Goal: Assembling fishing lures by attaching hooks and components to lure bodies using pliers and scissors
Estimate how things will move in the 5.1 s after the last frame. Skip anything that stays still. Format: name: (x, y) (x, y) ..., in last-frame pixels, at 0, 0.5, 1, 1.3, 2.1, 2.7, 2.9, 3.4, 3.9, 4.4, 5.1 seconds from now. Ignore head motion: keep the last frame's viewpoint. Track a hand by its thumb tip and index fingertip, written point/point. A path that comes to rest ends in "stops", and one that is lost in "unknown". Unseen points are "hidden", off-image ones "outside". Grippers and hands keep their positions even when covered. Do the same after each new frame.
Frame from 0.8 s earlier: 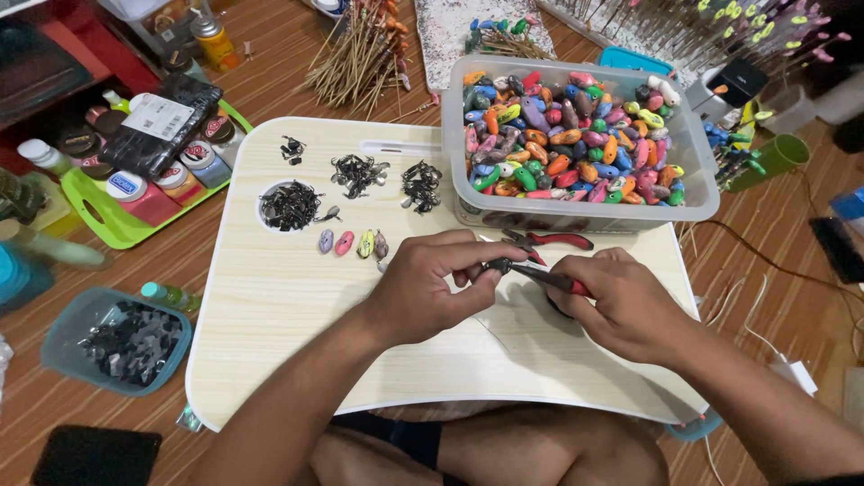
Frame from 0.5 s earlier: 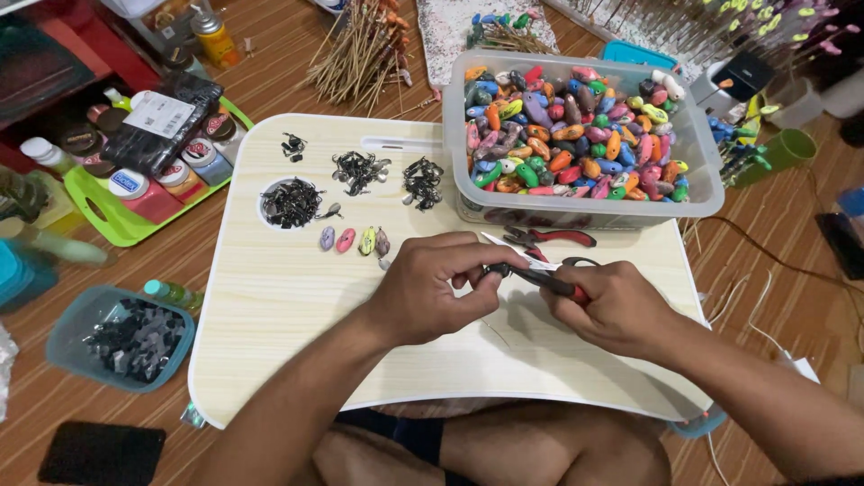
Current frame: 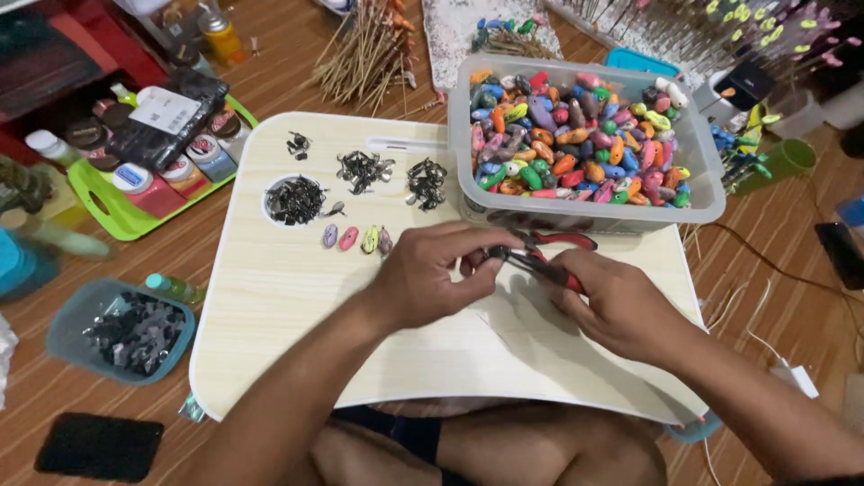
red-handled needle-nose pliers: (560, 277) (578, 227) (581, 248) (579, 253) (572, 260) (575, 246) (586, 263) (582, 275) (585, 277) (583, 254) (576, 257)
dark fishing lure body: (494, 252) (505, 233) (505, 237) (507, 243) (510, 243) (498, 237) (500, 248) (500, 257) (502, 259) (494, 255) (493, 248)
left hand: (496, 265)/(518, 241) (490, 230)/(504, 218) (504, 246)/(514, 221) (507, 252)/(519, 229) (495, 231)/(513, 217) (504, 259)/(509, 217) (502, 270)/(512, 236) (504, 276)/(510, 250) (499, 272)/(505, 253) (496, 264)/(496, 249) (493, 262)/(498, 245)
right hand: (557, 290)/(556, 278) (518, 245)/(519, 224) (519, 251)/(526, 228) (516, 263)/(529, 239) (505, 269)/(533, 258) (547, 249)/(542, 248) (591, 281)/(569, 253) (596, 285)/(580, 262) (598, 285)/(591, 265) (602, 234)/(604, 223) (587, 258)/(583, 238)

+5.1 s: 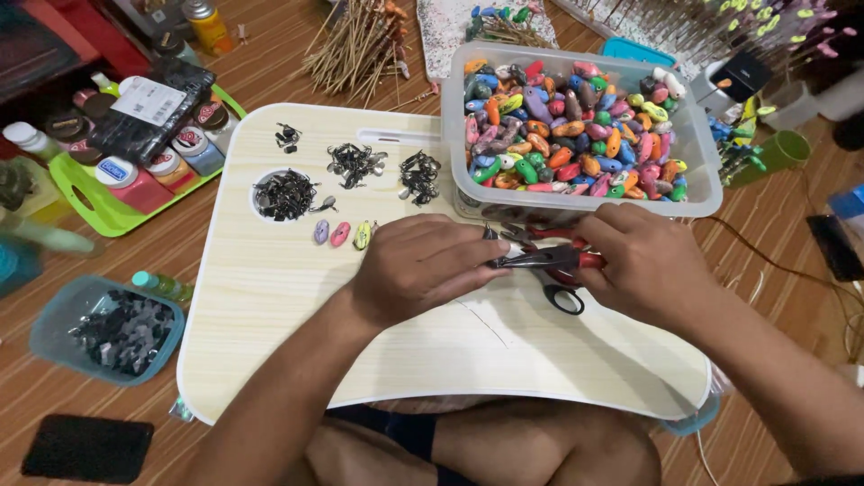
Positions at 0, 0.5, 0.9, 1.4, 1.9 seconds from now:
red-handled needle-nose pliers: (575, 258) (576, 260) (543, 247) (481, 260) (489, 272)
dark fishing lure body: (493, 251) (491, 251) (463, 194) (496, 232) (496, 238)
left hand: (493, 266)/(499, 249) (497, 263)/(498, 246) (475, 220)/(474, 177) (489, 241)/(498, 207) (496, 250)/(505, 223)
right hand: (587, 259)/(582, 239) (581, 256)/(586, 238) (549, 268)/(552, 237) (481, 274)/(498, 258) (495, 272)/(510, 223)

